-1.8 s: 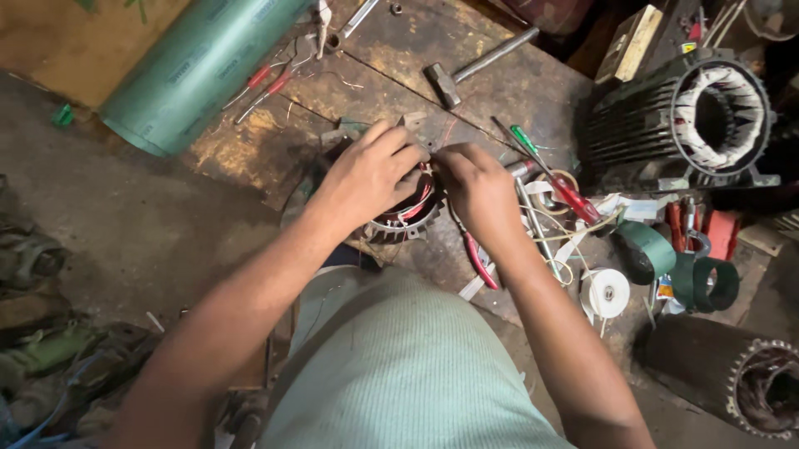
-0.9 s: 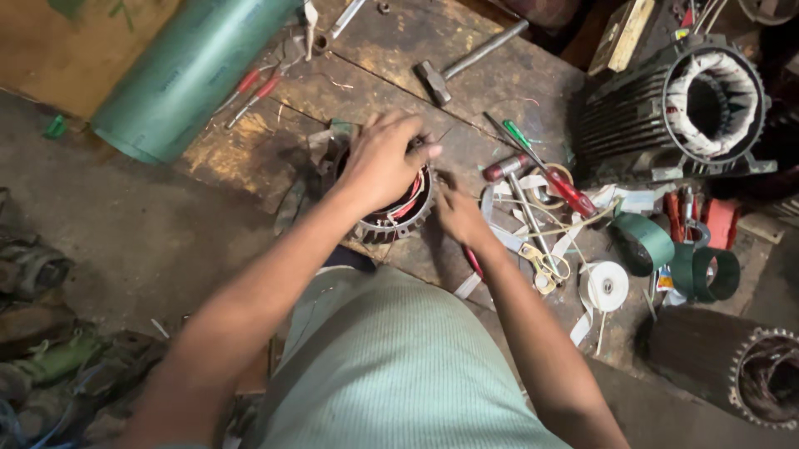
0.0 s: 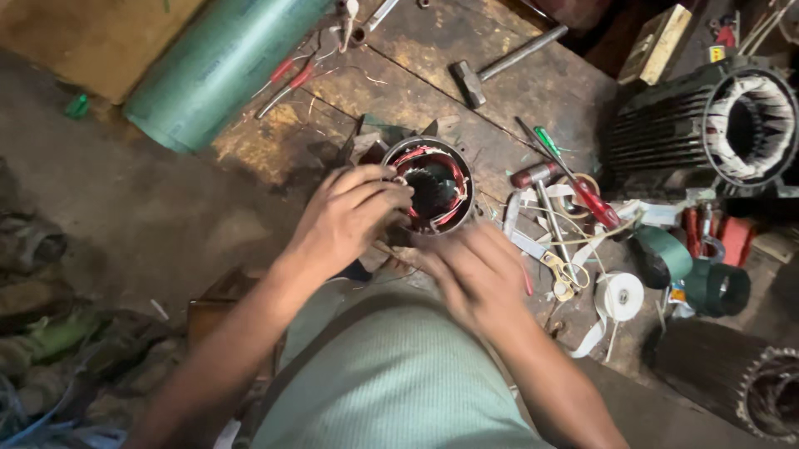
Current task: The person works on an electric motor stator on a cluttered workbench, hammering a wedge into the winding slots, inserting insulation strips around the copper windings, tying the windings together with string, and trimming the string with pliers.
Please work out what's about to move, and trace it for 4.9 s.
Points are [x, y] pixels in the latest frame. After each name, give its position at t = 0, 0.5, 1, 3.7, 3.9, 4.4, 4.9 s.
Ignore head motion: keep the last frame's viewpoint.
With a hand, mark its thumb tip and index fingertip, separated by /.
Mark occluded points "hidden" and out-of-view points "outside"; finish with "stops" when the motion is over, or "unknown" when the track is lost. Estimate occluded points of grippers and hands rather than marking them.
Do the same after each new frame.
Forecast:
brass-handled scissors: [549, 259] [549, 259] [549, 259] [617, 294] [576, 262] [546, 224] [546, 224]
thin white insulation sleeve: hidden hidden hidden hidden hidden [559, 277] [457, 211]
left hand: [388, 210]/[401, 194] [387, 223]/[402, 215] [447, 229]/[441, 215] [565, 207]/[553, 204] [556, 218]/[549, 214] [555, 290]/[549, 271] [444, 213]/[462, 193]
right hand: [433, 267]/[438, 244] [494, 193]/[489, 176] [449, 243]/[455, 239] [620, 325]/[578, 285] [572, 299]/[561, 312] [541, 282]/[543, 252] [469, 225]/[473, 206]

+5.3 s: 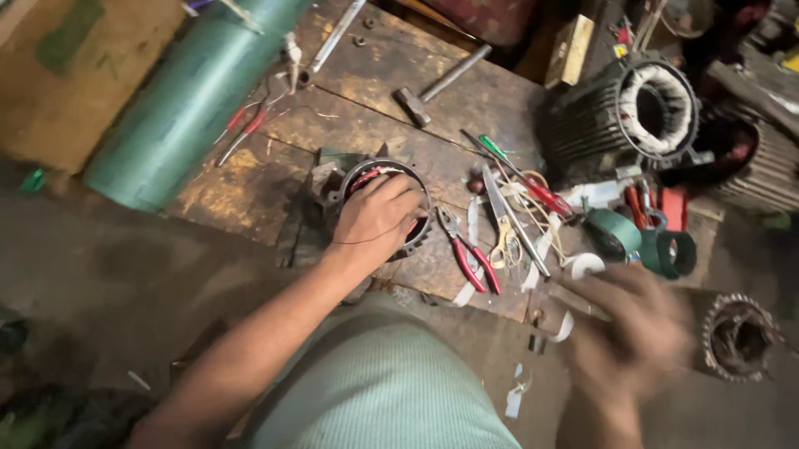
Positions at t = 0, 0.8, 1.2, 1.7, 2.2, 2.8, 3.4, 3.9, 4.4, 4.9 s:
cardboard box of insulation scraps: [69, 69] [69, 69] [69, 69] [69, 69] [69, 69] [69, 69] [15, 37] [100, 35] [131, 38] [24, 30]
large green insulation paper roll: [206, 87] [206, 87] [206, 87] [206, 87] [206, 87] [206, 87] [206, 87] [271, 86] [298, 140] [298, 140]
thin white insulation sleeve: [454, 242] [586, 319] [545, 298] hidden hidden hidden hidden hidden hidden hidden
left hand: [417, 217]/[420, 204] [487, 269]/[483, 256] [485, 265]/[485, 245] [426, 217]/[467, 187] [438, 194]/[443, 186] [226, 218]/[206, 215] [36, 180]/outside [60, 197]/outside [57, 193]/outside outside
right hand: [563, 289]/[574, 270] [567, 314]/[579, 306] [522, 283]/[535, 281] [436, 211]/[452, 198] [492, 244]/[502, 225] [536, 286]/[532, 278] [270, 233]/[235, 183] [28, 131]/[7, 108] outside outside

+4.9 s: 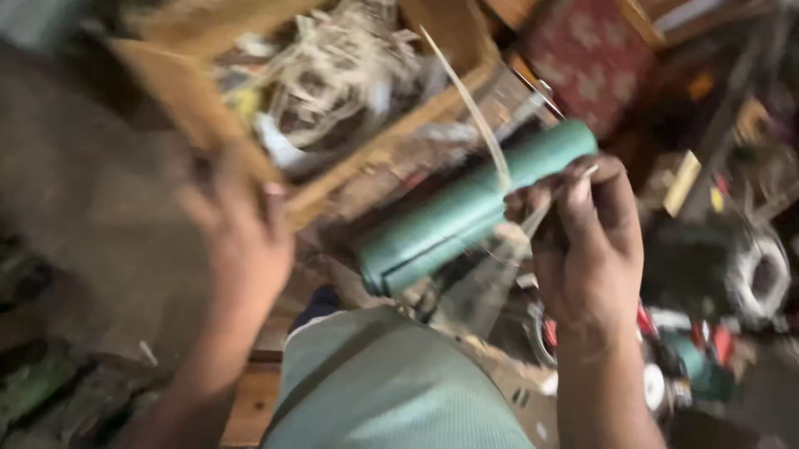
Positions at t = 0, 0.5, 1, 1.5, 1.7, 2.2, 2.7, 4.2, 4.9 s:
brass-handled scissors: [602, 330] [602, 330] [602, 330] [604, 329] [603, 362] [577, 376] [587, 353] stops
cardboard box of insulation scraps: [318, 94] [396, 188] stops
thin white insulation sleeve: [556, 200] [547, 399] [599, 428] [622, 376] [615, 359] [625, 397] [638, 444] outside hidden
left hand: [276, 183]/[231, 141] [539, 384]/[529, 373] [596, 440]/[607, 427] [614, 387]/[607, 386] [613, 361]/[607, 362] [604, 352]/[595, 342] outside outside [607, 404]/[605, 363]
right hand: [567, 188]/[565, 187] [551, 423]/[561, 408] [598, 438]/[596, 431] [598, 362]/[611, 358] [612, 371]/[602, 371] [580, 414]/[568, 415] outside/[639, 424] outside [607, 399]/[616, 399]

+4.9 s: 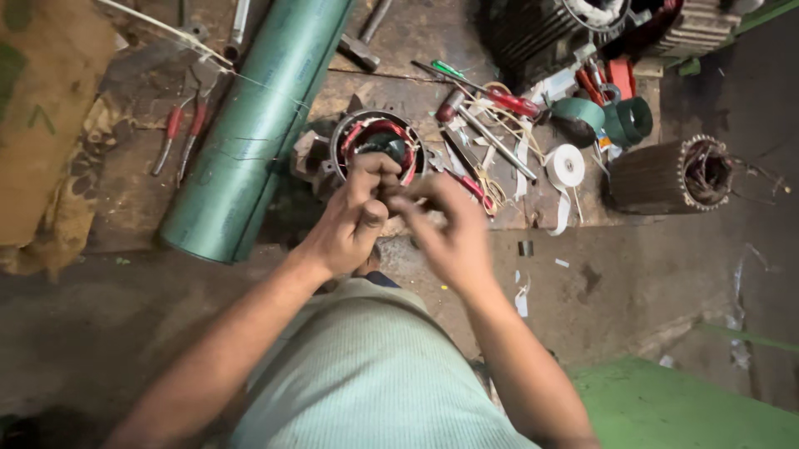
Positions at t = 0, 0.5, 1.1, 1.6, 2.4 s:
left hand: [388, 207]/[392, 168] [372, 213]/[386, 188] [413, 208]/[404, 177] [408, 224]/[413, 199] [410, 236]/[423, 220]
right hand: [399, 201]/[411, 196] [401, 200]/[414, 196] [444, 169]/[446, 165] [438, 190]/[442, 187] [466, 272]/[477, 260]

